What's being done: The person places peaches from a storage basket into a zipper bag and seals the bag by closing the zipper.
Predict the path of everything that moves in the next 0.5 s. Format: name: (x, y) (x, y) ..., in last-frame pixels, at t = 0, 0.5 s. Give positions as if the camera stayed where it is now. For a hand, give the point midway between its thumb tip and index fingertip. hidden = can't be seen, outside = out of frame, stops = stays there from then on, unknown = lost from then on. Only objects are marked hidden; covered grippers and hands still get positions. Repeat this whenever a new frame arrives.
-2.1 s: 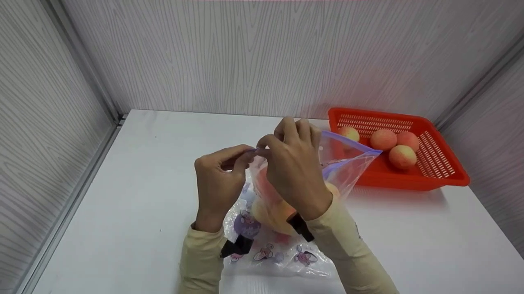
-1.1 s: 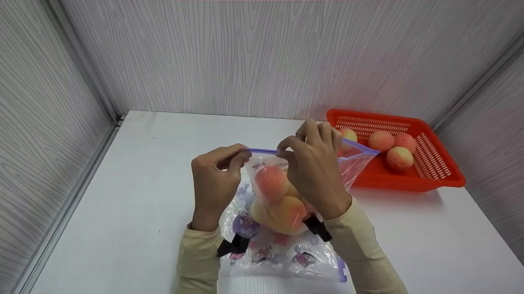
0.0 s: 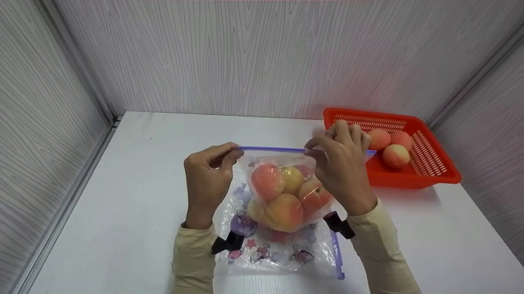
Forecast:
right hand: (304, 145) (325, 146)

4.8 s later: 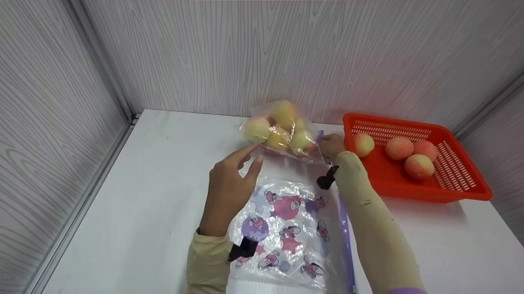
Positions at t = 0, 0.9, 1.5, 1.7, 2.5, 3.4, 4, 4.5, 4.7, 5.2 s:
cartoon-printed zipper bag: (287, 231) (287, 231) (287, 231) (287, 231) (287, 231) (279, 230) (270, 229) (271, 221) (272, 218) (270, 213)
left hand: (257, 148) (260, 150) (273, 158) (287, 173) (310, 220) (300, 215) (319, 206) (323, 191) (318, 189) (317, 188)
right hand: (314, 139) (281, 132) (307, 121) (316, 141) (338, 178) (330, 181) (324, 185) (320, 180) (317, 180) (312, 178)

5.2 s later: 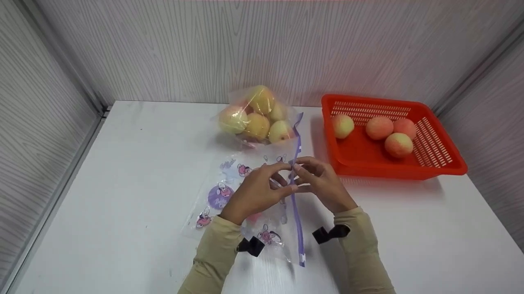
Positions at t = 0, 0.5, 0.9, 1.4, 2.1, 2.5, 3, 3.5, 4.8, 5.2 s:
cartoon-printed zipper bag: (244, 203) (242, 202) (243, 202) (237, 197) (251, 190) (253, 192) (260, 191) (253, 188) (251, 191) (248, 191)
left hand: (292, 174) (289, 172) (284, 172) (273, 170) (234, 166) (243, 172) (256, 169) (236, 169) (258, 164) (257, 163)
right hand: (288, 163) (283, 164) (284, 164) (288, 161) (311, 166) stops

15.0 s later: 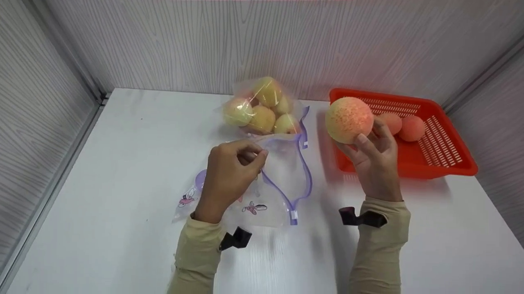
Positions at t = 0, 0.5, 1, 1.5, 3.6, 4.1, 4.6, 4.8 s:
yellow and pink peach: hidden hidden hidden (261, 201) (264, 190) (262, 191) (262, 192) hidden
pale yellow peach with a blush: hidden (325, 138) (295, 161) (262, 167) (260, 165) (259, 166) (258, 165) hidden
pink peach: (390, 123) (390, 123) (390, 123) (390, 123) (385, 134) (377, 138) (379, 138) hidden

